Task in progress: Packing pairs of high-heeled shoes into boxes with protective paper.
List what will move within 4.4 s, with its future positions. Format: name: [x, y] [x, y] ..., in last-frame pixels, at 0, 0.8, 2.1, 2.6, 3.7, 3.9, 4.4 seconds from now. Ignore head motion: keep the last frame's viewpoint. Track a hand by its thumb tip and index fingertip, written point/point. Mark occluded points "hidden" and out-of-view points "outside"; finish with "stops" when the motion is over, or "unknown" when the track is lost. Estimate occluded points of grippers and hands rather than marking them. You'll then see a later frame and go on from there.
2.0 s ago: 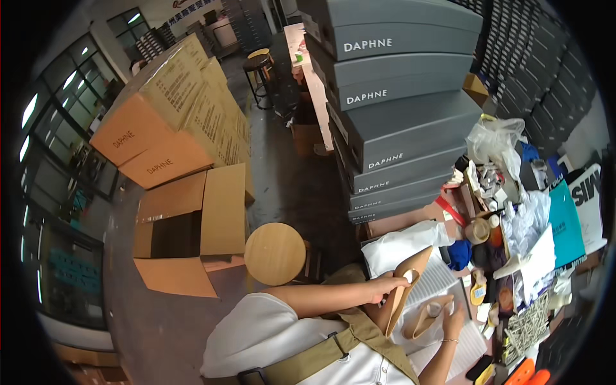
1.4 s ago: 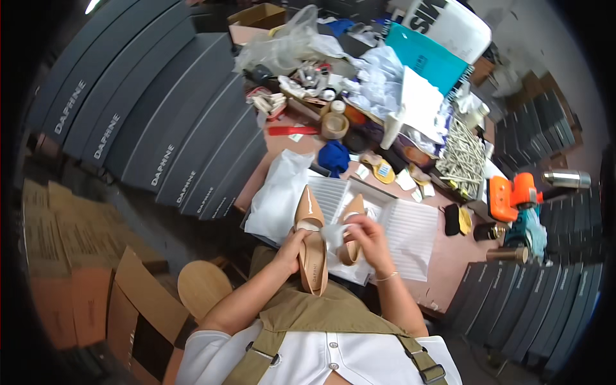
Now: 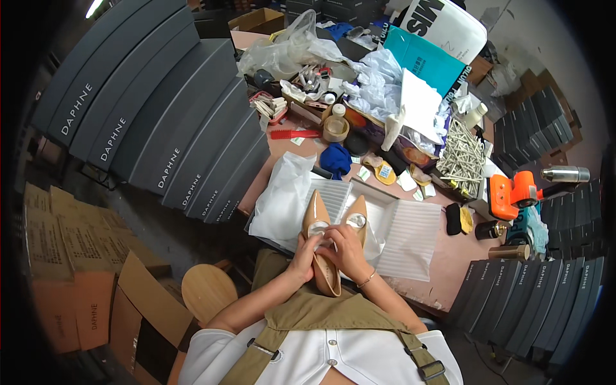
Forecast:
beige high-heeled shoe: [321, 245] [339, 232] [346, 218] [347, 227] [344, 242] [342, 239] [343, 262]
beige high-heeled shoe: [356, 221] [354, 230] [374, 227] [383, 224] [371, 251] [420, 251] [412, 251]
white toe stuffing paper: [319, 230] [340, 211] [353, 197] [352, 204] hidden hidden hidden
left hand: [317, 231]/[320, 227] [343, 222]/[349, 216] [333, 241]/[334, 217] [324, 255]/[337, 218] [339, 223]/[349, 220] [336, 222]/[346, 214] [334, 245]/[348, 228]
right hand: [322, 248]/[329, 237] [354, 259]/[365, 236] [381, 259]/[392, 237] [397, 260]/[405, 232] [390, 242]/[382, 230] [423, 242]/[432, 230] [354, 287]/[342, 258]

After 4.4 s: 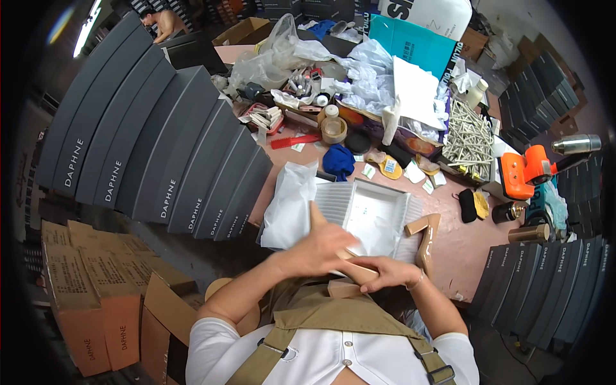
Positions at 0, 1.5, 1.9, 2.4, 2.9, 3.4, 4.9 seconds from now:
beige high-heeled shoe: [348, 268] [334, 252] [353, 251] [359, 230] hidden hidden hidden
white shoe dust bag: [289, 205] [308, 210] [332, 194] [345, 216] [363, 223] [275, 188] [354, 216]
white shoe dust bag: hidden hidden hidden hidden hidden [249, 123] [297, 187]
white ribbed packing sheet: [371, 221] [371, 221] [371, 221] [371, 221] [371, 221] [373, 236] [399, 231]
left hand: [337, 251]/[349, 233] [303, 215]/[303, 209] [313, 232]/[318, 215] [337, 256]/[345, 241] [353, 292]/[360, 276] [261, 221]/[275, 204] [239, 176]/[249, 165]
right hand: [362, 291]/[350, 262] [350, 263]/[339, 252] [387, 253]/[359, 246] [367, 246]/[359, 228] [375, 237]/[373, 218] [333, 287]/[357, 248] [351, 248]/[365, 226]

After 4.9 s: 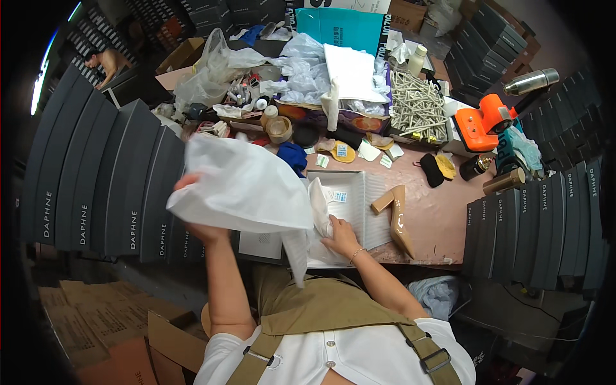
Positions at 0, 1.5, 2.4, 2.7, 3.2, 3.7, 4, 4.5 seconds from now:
beige high-heeled shoe: [397, 218] [324, 223] [309, 239] [337, 224] [353, 241] hidden hidden hidden
white shoe dust bag: [245, 191] [277, 138] [286, 161] [280, 178] [316, 185] [353, 193] [355, 204] [262, 218]
left hand: [190, 193]/[198, 180] [311, 229]/[312, 211] [260, 191]/[258, 178] [273, 214]/[275, 193] [315, 235]/[320, 216] [368, 255]/[382, 240] [355, 284]/[360, 263] [261, 253]/[252, 224]
right hand: [324, 239]/[333, 215] [354, 235]/[340, 224] [337, 247]/[318, 237] [364, 223]/[341, 214] [373, 240]/[350, 221] [374, 226]/[362, 214] [367, 215]/[356, 203] [353, 262]/[342, 240]

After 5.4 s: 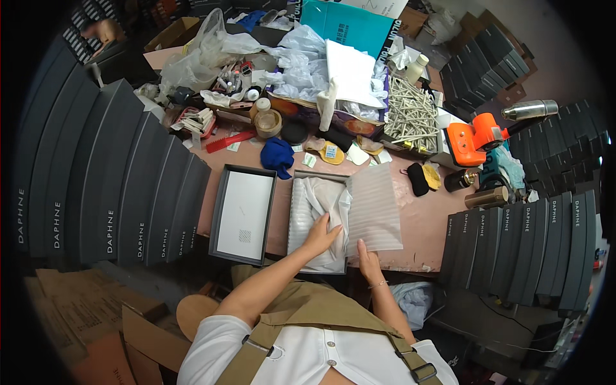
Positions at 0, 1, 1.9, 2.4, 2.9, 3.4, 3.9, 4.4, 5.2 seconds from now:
gray shoebox base: [320, 223] [320, 225] [378, 208] hidden [579, 248] stops
gray shoebox lid: [244, 215] [324, 220] [377, 199] hidden [583, 249] stops
left hand: [336, 228]/[324, 216] [301, 241]/[291, 223] [322, 207]/[346, 204] unknown
right hand: [349, 251]/[352, 247] [348, 224]/[351, 222] [355, 312]/[411, 263] unknown

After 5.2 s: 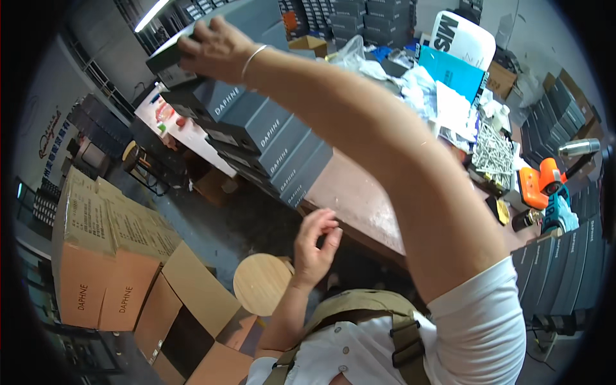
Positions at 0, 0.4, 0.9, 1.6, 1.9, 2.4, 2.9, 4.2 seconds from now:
gray shoebox base: [202, 58] [343, 177] [406, 226] [407, 216] [411, 206] stops
gray shoebox lid: [217, 38] [360, 166] [407, 223] [347, 199] [347, 189] stops
white ribbed packing sheet: hidden hidden hidden [407, 216] [409, 207] [379, 211] [375, 212] [384, 213]
white shoe dust bag: hidden hidden hidden hidden hidden [400, 211] [437, 241] [463, 217]
left hand: [336, 229]/[331, 214] [281, 209]/[328, 188] [384, 225]/[383, 228] [339, 192]/[333, 173] [395, 271]/[407, 263] [382, 233]/[381, 214] [412, 219]/[415, 205] [385, 226]/[382, 207]
right hand: [218, 64]/[191, 62] [420, 225]/[411, 214] [416, 250]/[427, 243] [400, 238]/[421, 222] [391, 225]/[392, 220] [393, 237]/[402, 226] [444, 258]/[440, 249] [401, 232]/[405, 226]

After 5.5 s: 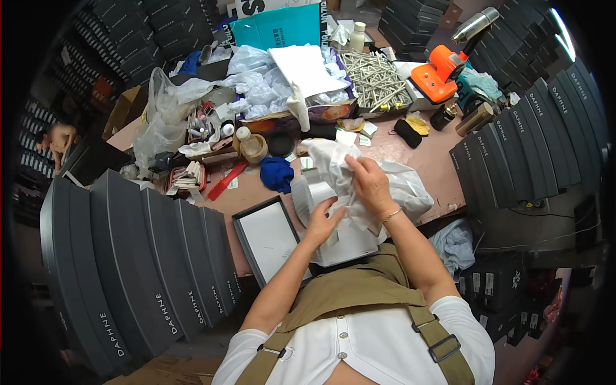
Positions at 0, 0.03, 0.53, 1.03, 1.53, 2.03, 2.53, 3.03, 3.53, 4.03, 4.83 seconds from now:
white ribbed packing sheet: [313, 202] [312, 198] [316, 189] stops
white shoe dust bag: [406, 190] [406, 190] [406, 190] [406, 190] [406, 190] [406, 190] [390, 183] [362, 191] [319, 235] [299, 241] [243, 214]
white shoe dust bag: [339, 178] [346, 180] [294, 197] [311, 220] [285, 241] [267, 246] [267, 246] [267, 246] [267, 246] [267, 246] hidden
beige high-heeled shoe: hidden hidden [328, 234] [333, 220] [337, 206] [334, 262] [358, 187] stops
beige high-heeled shoe: hidden hidden hidden hidden hidden hidden hidden [353, 228] [319, 256] [292, 248] [331, 234]
white shoe support stick: hidden hidden hidden hidden [336, 237] [352, 280] [367, 229] [378, 180] [303, 223] [304, 200] [316, 176]
left hand: [341, 208]/[330, 194] [330, 203]/[326, 194] [304, 207]/[313, 202] [250, 210]/[264, 211] [282, 239]/[279, 242] [320, 263]/[324, 251] [334, 241]/[330, 231] [340, 230]/[333, 208] [296, 236]/[307, 223] [262, 228]/[286, 220] [325, 222]/[324, 202]
right hand: [356, 177]/[349, 160] [357, 175]/[352, 159] [339, 231]/[337, 219] [338, 261]/[326, 229] [369, 240]/[371, 223] [362, 279]/[360, 271] [409, 196]/[408, 191] [379, 212]/[369, 212] [341, 211]/[335, 198] [347, 210]/[336, 196] [363, 185]/[356, 178]

